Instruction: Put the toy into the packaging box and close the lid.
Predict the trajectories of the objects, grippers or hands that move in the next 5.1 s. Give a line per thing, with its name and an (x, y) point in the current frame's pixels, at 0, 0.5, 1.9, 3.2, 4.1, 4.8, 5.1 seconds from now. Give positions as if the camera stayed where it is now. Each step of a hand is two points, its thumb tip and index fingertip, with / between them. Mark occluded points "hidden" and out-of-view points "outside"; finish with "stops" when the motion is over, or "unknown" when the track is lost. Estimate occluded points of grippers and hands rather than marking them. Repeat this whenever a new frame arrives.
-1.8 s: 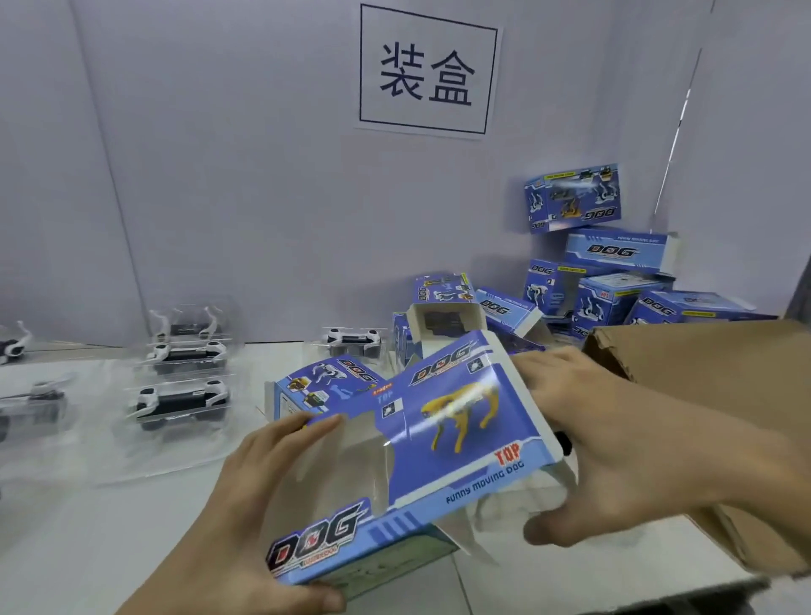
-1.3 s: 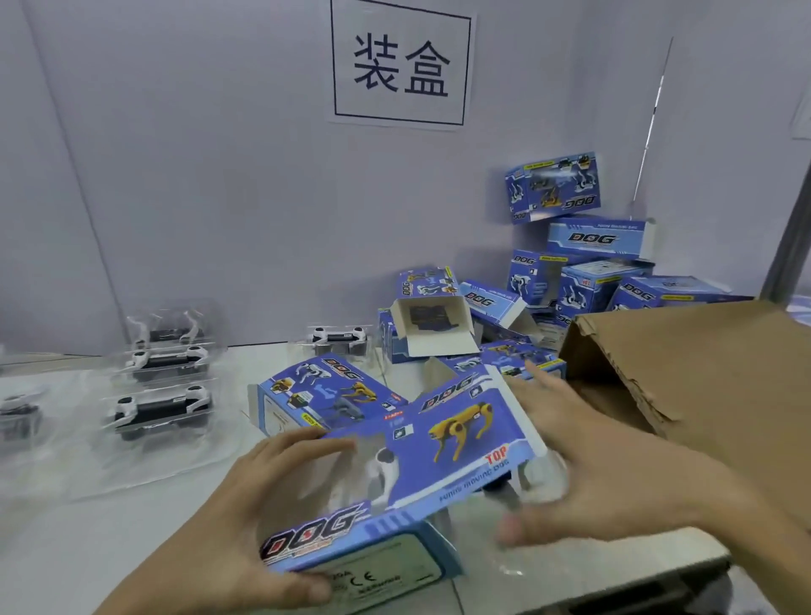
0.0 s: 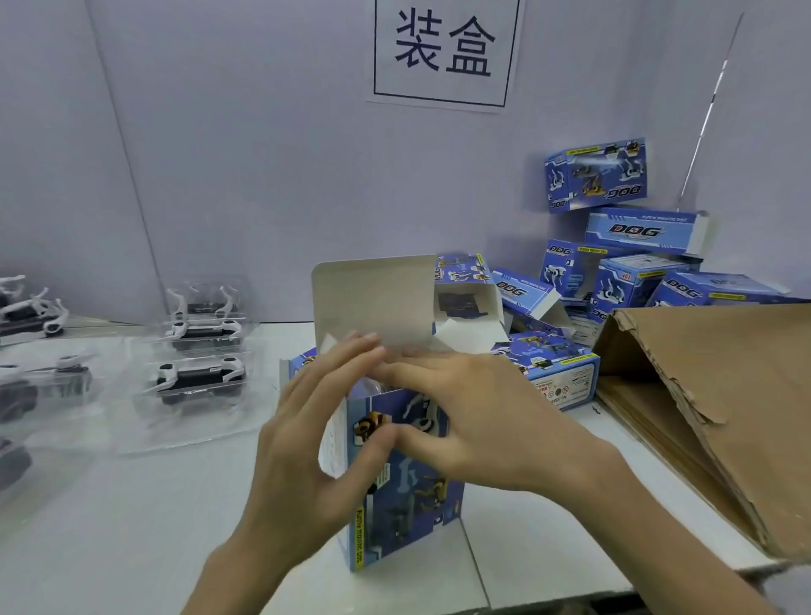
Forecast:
robot dog toy in clear tray: hidden (406, 377) (404, 394) hidden hidden hidden hidden
left hand: (390, 417)/(382, 348) (376, 372)/(385, 382) (335, 389)/(369, 397) (405, 425)/(418, 398) (371, 440)/(376, 397) (428, 428)/(435, 397) (423, 424)/(431, 404)
right hand: (378, 422)/(354, 363) (440, 327)/(435, 310) (439, 371)/(473, 275) (471, 383)/(410, 381) (397, 390)/(351, 373) (437, 390)/(441, 385) (436, 429)/(439, 392)

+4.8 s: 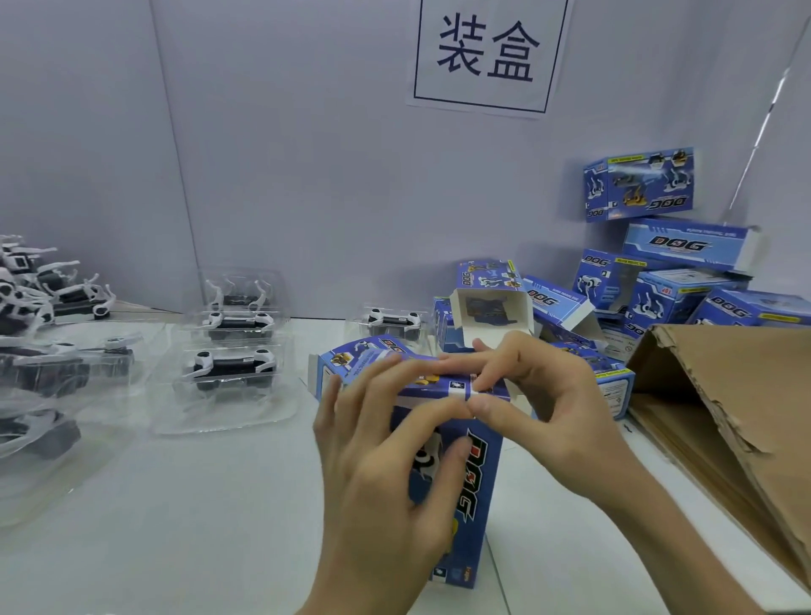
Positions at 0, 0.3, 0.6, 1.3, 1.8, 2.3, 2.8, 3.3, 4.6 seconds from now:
blue DOG toy box: (437, 482) (437, 481) (438, 481) (423, 476) (458, 437) (480, 458) (810, 351) hidden hidden
robot dog toy in clear tray: hidden hidden hidden hidden hidden (489, 404) outside hidden hidden
blue DOG toy box: (352, 361) (352, 361) (352, 361) (352, 361) (352, 361) (352, 361) (352, 361) (352, 361) (432, 302)
left hand: (461, 433)/(470, 402) (457, 428)/(465, 409) (450, 425)/(458, 397) (396, 405)/(401, 391) (461, 479)/(419, 359) (459, 525)/(450, 423) (438, 513)/(444, 446) (450, 523)/(464, 513) (417, 296)/(420, 289)
right hand: (472, 395)/(476, 391) (470, 434)/(474, 397) (473, 439)/(474, 403) (487, 425)/(478, 406) (542, 395)/(533, 356) (577, 414)/(527, 416) (750, 378)/(765, 384) (391, 432)/(423, 349) (465, 416)/(487, 345)

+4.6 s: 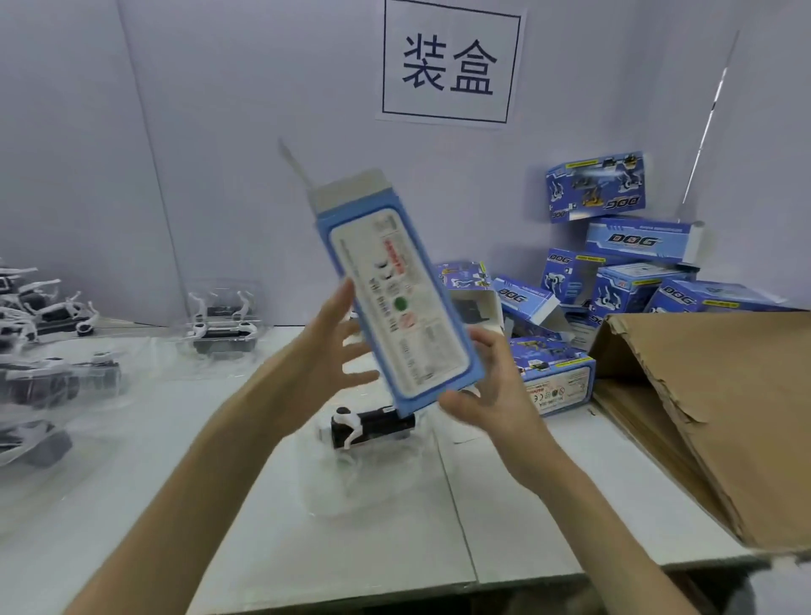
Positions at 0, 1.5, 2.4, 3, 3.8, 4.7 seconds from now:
blue DOG toy box: (395, 302) (320, 408) (377, 378) (382, 376) (374, 376) (399, 430)
robot dog toy in clear tray: (374, 426) (371, 391) (439, 302) (366, 332) (371, 332) (409, 381)
left hand: (371, 295)/(385, 290) (319, 437)/(339, 336) (381, 368)/(400, 328) (332, 364)/(316, 333) (364, 345)/(363, 322) (375, 405)/(389, 393)
right hand: (426, 401)/(448, 338) (393, 417)/(370, 365) (483, 273)/(452, 267) (371, 330)/(358, 320) (422, 313)/(428, 281) (454, 367)/(454, 331)

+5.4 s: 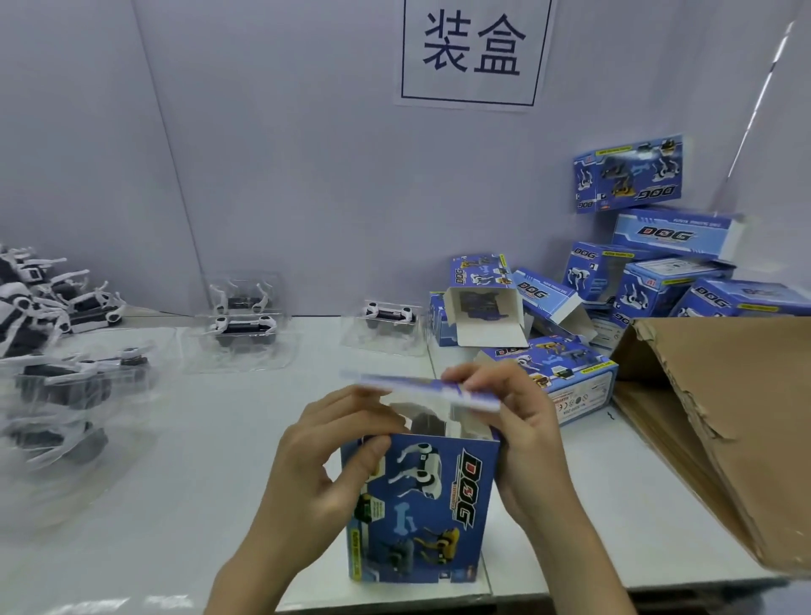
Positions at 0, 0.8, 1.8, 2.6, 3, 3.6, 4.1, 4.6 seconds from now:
blue DOG toy box: (418, 495) (419, 490) (421, 486) (417, 474) (418, 476) (411, 479) (403, 478) (403, 478)
left hand: (384, 431)/(411, 432) (383, 444)/(406, 420) (391, 447)/(404, 415) (434, 436)/(445, 420) (442, 440)/(457, 413) (399, 433)/(395, 390) (372, 420)/(377, 397) (374, 421)/(383, 404)
right hand: (466, 402)/(461, 386) (423, 423)/(383, 397) (454, 428)/(400, 389) (443, 447)/(420, 395) (462, 407)/(460, 395) (465, 438)/(468, 420) (465, 438)/(465, 424) (432, 428)/(422, 399)

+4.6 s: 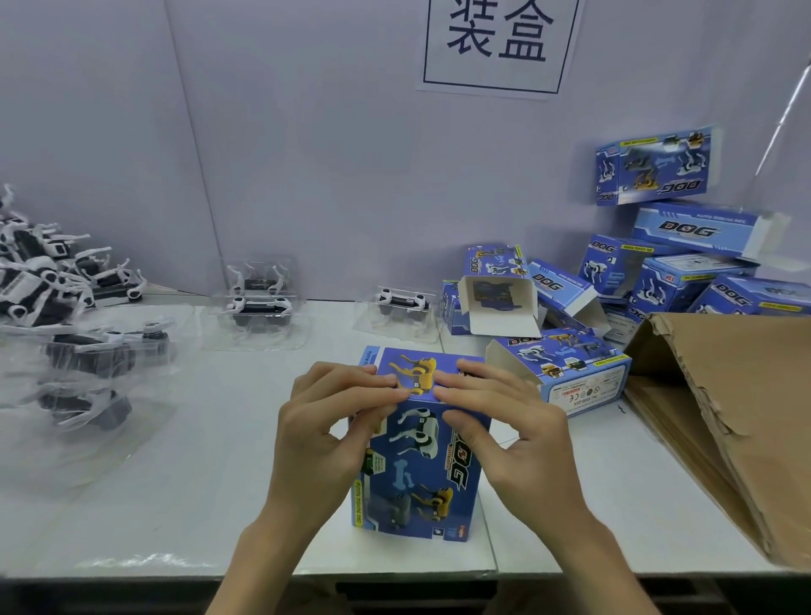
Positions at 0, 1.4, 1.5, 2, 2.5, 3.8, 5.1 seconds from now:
blue DOG toy box: (418, 454) (417, 445) (436, 408) outside hidden hidden hidden
robot dog toy in clear tray: hidden (429, 414) (447, 374) outside hidden hidden hidden
blue DOG toy box: (564, 369) (564, 369) (564, 369) (564, 369) (559, 367) (530, 370) (415, 365)
robot dog toy in clear tray: (85, 406) (85, 406) (85, 406) (85, 406) (85, 406) (404, 360) hidden
left hand: (392, 398)/(401, 383) (427, 482)/(435, 434) (423, 462)/(404, 400) (431, 508)/(442, 454) (391, 465)/(392, 420) (406, 401)/(389, 350) (383, 440)/(367, 419)
right hand: (448, 408)/(439, 379) (494, 402)/(465, 413) (512, 381)/(481, 386) (705, 372)/(727, 367) (529, 410)/(575, 363) (551, 414)/(564, 366) (478, 438)/(488, 435)

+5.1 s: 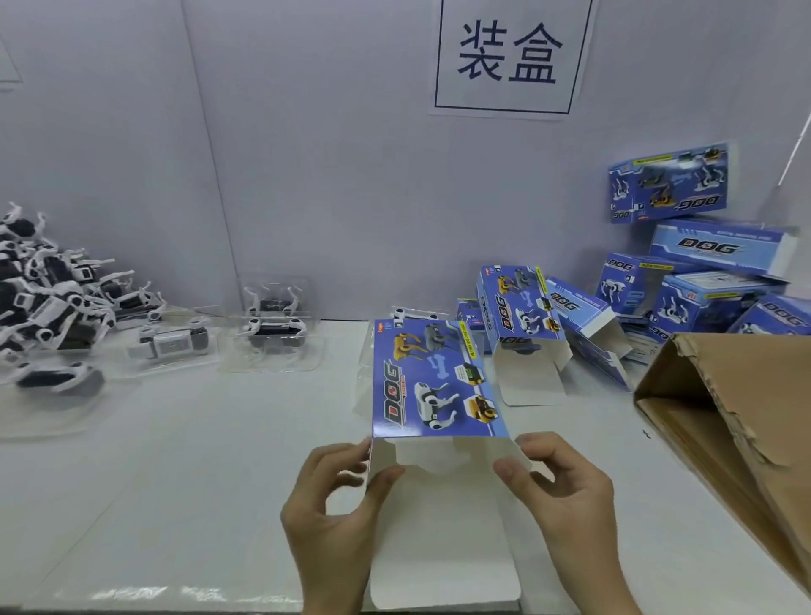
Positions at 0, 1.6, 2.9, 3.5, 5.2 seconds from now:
blue DOG toy box: (433, 399) (311, 357) (286, 362) (282, 366) (399, 368)
robot dog toy in clear tray: (127, 379) (127, 379) (448, 311) (413, 348) (423, 368)
left hand: (399, 472)/(383, 449) (279, 397)/(331, 373) (253, 406)/(326, 388) (266, 401)/(330, 375) (350, 430)/(381, 465)
right hand: (498, 470)/(508, 467) (395, 423)/(403, 407) (463, 347)/(467, 296) (437, 425)/(427, 341) (474, 318)/(451, 333)

